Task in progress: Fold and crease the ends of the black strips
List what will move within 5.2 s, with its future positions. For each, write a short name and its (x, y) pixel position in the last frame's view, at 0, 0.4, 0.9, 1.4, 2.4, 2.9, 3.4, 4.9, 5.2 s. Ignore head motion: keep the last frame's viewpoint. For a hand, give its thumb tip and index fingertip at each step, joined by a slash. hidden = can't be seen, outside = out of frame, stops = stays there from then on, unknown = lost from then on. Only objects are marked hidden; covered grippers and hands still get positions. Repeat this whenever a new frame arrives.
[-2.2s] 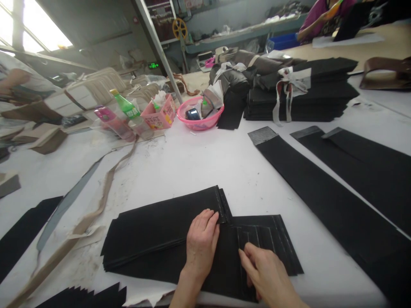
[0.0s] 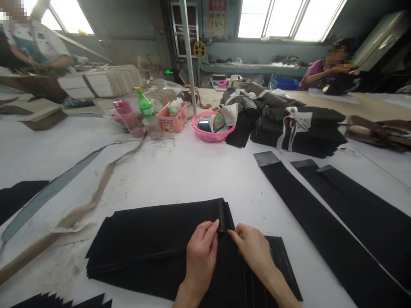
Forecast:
left hand: (213, 235)/(220, 221) (218, 237)/(223, 219) (204, 228)/(215, 209) (199, 243)/(214, 222) (232, 283)/(238, 271) (236, 297)/(239, 291) outside/(240, 300) (236, 307)/(240, 300) outside/(243, 299)
right hand: (232, 229)/(237, 242) (229, 230)/(232, 242) (227, 242)/(232, 257) (229, 274)/(239, 293) (247, 262)/(230, 248) (246, 262)/(230, 246) (247, 260)/(231, 248) (236, 241)/(232, 242) (244, 248)/(236, 246)

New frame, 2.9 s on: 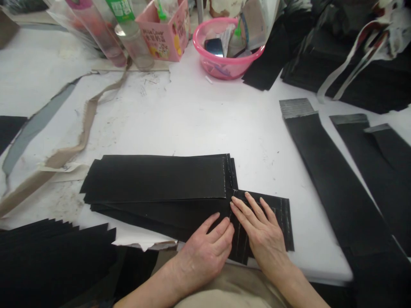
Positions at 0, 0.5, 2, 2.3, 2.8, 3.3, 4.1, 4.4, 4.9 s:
left hand: (229, 244)/(233, 239) (228, 252)/(233, 245) (228, 252)/(233, 246) (229, 256)/(236, 247) (226, 255)/(237, 244) (225, 253)/(237, 244) stops
right hand: (245, 219)/(231, 203) (247, 218)/(231, 204) (237, 198)/(233, 199) (246, 208)/(238, 205) (256, 263)/(251, 262) (286, 251)/(286, 245) (276, 239)/(280, 240) stops

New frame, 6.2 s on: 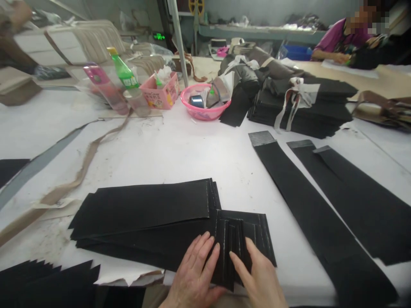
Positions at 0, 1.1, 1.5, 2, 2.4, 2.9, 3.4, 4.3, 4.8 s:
bunch of black strips: (154, 218) (156, 193) (153, 185) (158, 181) stops
black strip with white-lined end: hidden (204, 240) (204, 240) (193, 235) (197, 233) (198, 236) (196, 239) (190, 241) (189, 242)
left hand: (226, 283)/(219, 248) (210, 185)/(216, 172) (217, 178)/(213, 159) (251, 228)/(257, 223) (262, 234)/(257, 236) (266, 239)/(259, 240) (265, 238)/(258, 241) (265, 240)/(255, 240) (262, 252)/(260, 250)
right hand: (232, 250)/(232, 243) (228, 174)/(223, 167) (266, 216)/(260, 217) (254, 253)/(261, 261) (254, 259)/(265, 273) (261, 253)/(257, 261) (261, 257)/(253, 253) (260, 256)/(251, 254) (260, 259)/(253, 264)

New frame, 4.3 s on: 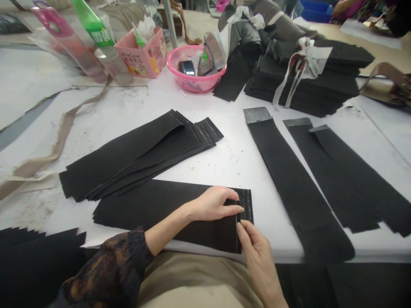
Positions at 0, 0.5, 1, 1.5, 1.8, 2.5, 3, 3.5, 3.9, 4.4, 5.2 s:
black strip with white-lined end: (170, 211) (169, 212) (169, 211) (168, 210) (168, 210) (165, 209) (164, 207) stops
left hand: (244, 211)/(235, 211) (239, 221)/(238, 219) (241, 215)/(238, 212) (238, 209)/(234, 206) (239, 206)/(233, 202) (237, 208)/(234, 209) (234, 205)/(235, 205) (232, 201)/(237, 201) (229, 202)/(233, 199) (227, 201)/(233, 190) (229, 208)/(229, 206)
right hand: (238, 225)/(231, 223) (237, 227)/(231, 231) (237, 238)/(229, 232) (236, 242)/(226, 236) (236, 247)/(229, 236) (237, 230)/(233, 219) (243, 246)/(233, 233) (244, 246)/(240, 240) (245, 231)/(242, 222) (233, 202)/(239, 206) (233, 212)/(230, 204)

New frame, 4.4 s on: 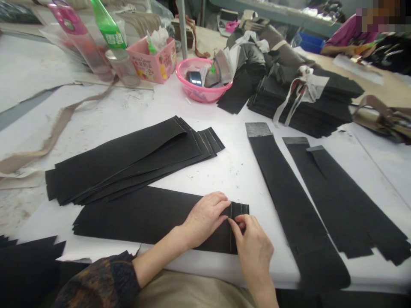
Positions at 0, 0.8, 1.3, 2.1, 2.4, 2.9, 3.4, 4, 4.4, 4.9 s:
left hand: (226, 216)/(233, 205) (229, 225)/(229, 224) (228, 231)/(227, 231) (235, 219)/(231, 223) (233, 208)/(231, 208) (236, 213)/(240, 209) (235, 225)/(240, 223) (237, 224)/(244, 220) (240, 227)/(244, 221) (241, 219)/(243, 216)
right hand: (232, 219)/(237, 222) (232, 230)/(229, 220) (230, 239)/(223, 229) (229, 259)/(216, 257) (241, 271)/(230, 260) (251, 242)/(248, 229) (249, 241)/(246, 229) (249, 241)/(245, 228) (250, 243)/(244, 229) (251, 257)/(243, 242)

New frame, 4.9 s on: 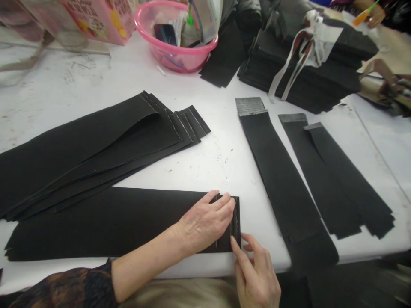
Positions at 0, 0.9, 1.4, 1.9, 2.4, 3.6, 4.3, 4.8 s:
left hand: (230, 216)/(233, 211) (238, 210)/(235, 209) (232, 198)/(234, 202) (243, 240)/(241, 203) (243, 231)/(244, 202) (242, 203)/(243, 200) (237, 192)/(246, 195) (223, 212)/(234, 207)
right hand: (241, 254)/(232, 239) (244, 258)/(233, 242) (245, 259)/(234, 243) (245, 259)/(233, 244) (251, 258)/(240, 244) (250, 257)/(238, 242) unknown

